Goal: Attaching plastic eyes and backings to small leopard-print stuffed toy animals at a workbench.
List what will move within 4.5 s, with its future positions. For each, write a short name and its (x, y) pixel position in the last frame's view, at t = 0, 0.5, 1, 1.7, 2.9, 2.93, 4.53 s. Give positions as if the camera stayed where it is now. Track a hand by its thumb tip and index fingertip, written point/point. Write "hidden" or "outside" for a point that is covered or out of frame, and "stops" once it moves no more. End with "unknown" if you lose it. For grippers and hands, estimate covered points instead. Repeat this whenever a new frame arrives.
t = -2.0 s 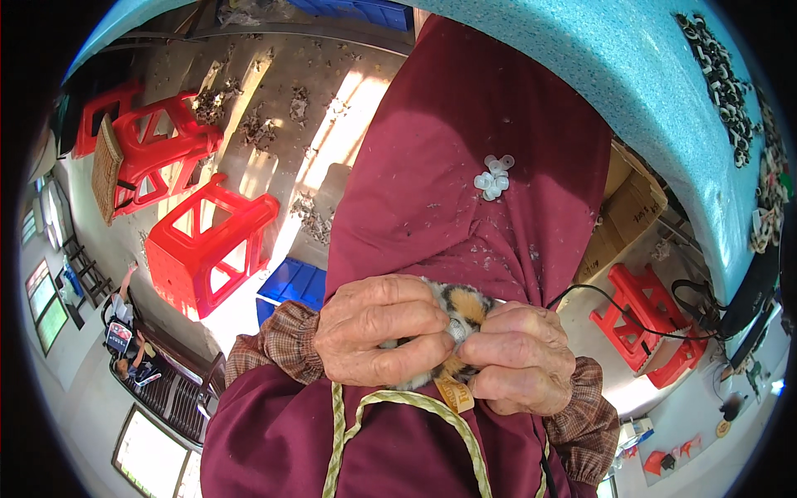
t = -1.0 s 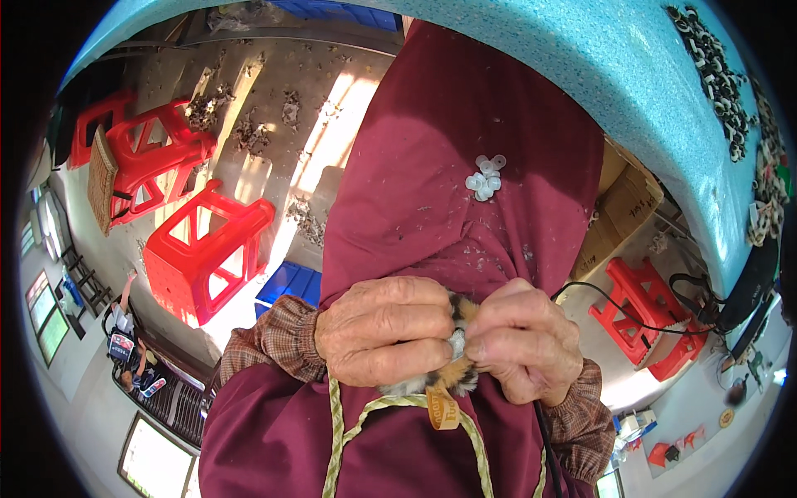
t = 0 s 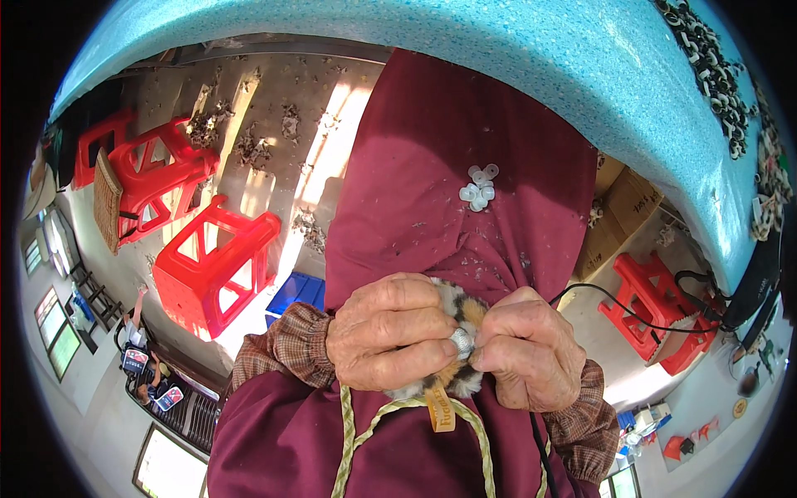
leopard-print plush toy with tan ribbon loop: (453, 339) (452, 333) (453, 309) (449, 337) (462, 336) (463, 336) (450, 343)
left hand: (443, 345)/(447, 341) (444, 341)/(441, 351) (452, 350)/(435, 364) (452, 361)/(440, 364) (439, 342)/(446, 340) (439, 344)/(446, 339) (429, 330)/(457, 328)
right hand: (472, 348)/(474, 349) (469, 354)/(470, 352) (464, 365)/(461, 376) (481, 337)/(474, 328) (481, 344)/(482, 338) (481, 342)/(483, 339) (486, 172)/(484, 162)

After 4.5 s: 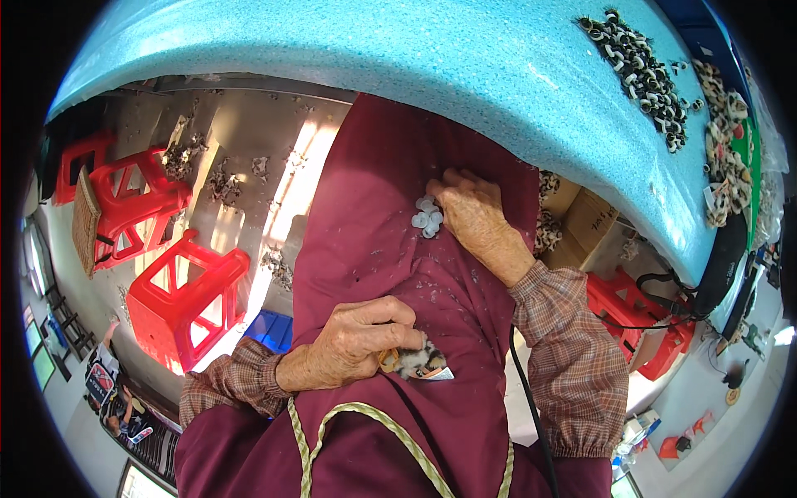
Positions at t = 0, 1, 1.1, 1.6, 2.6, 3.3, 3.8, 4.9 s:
leopard-print plush toy with tan ribbon loop: (411, 357) (414, 359) (414, 358) (409, 354) (408, 345) (413, 328) (435, 314) (417, 332)
left hand: (390, 347)/(416, 341) (384, 375)/(410, 354) (384, 373)/(410, 352) (388, 346)/(408, 338) (404, 333)/(406, 311) (401, 381)/(425, 332) (399, 312)/(421, 287) (413, 320)/(419, 303)
right hand: (438, 200)/(436, 192) (415, 330)/(412, 305) (416, 330)/(412, 305) (416, 323)/(417, 308) (413, 338)/(421, 321) (426, 300)/(434, 287) (481, 269)/(440, 260) (437, 311)/(440, 293)

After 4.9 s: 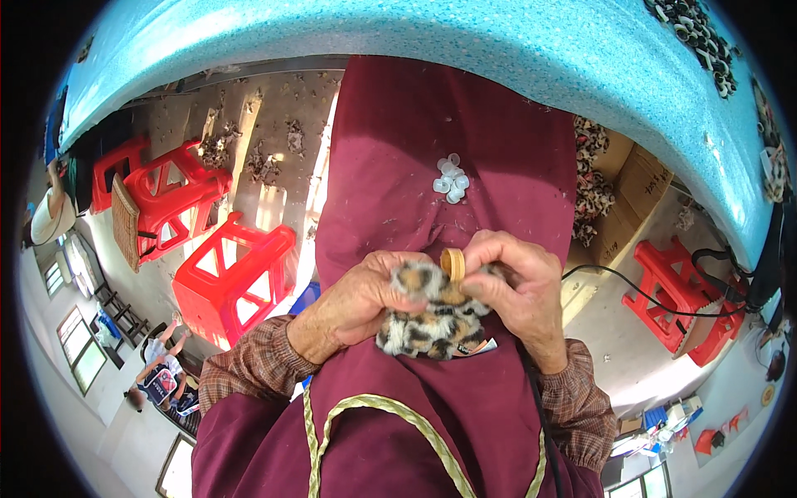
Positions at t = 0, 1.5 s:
leopard-print plush toy with tan ribbon loop: (436, 309) (435, 332)
left hand: (430, 296)/(441, 277) (407, 345)/(451, 312)
right hand: (458, 286)/(462, 265) (463, 296)/(464, 290)

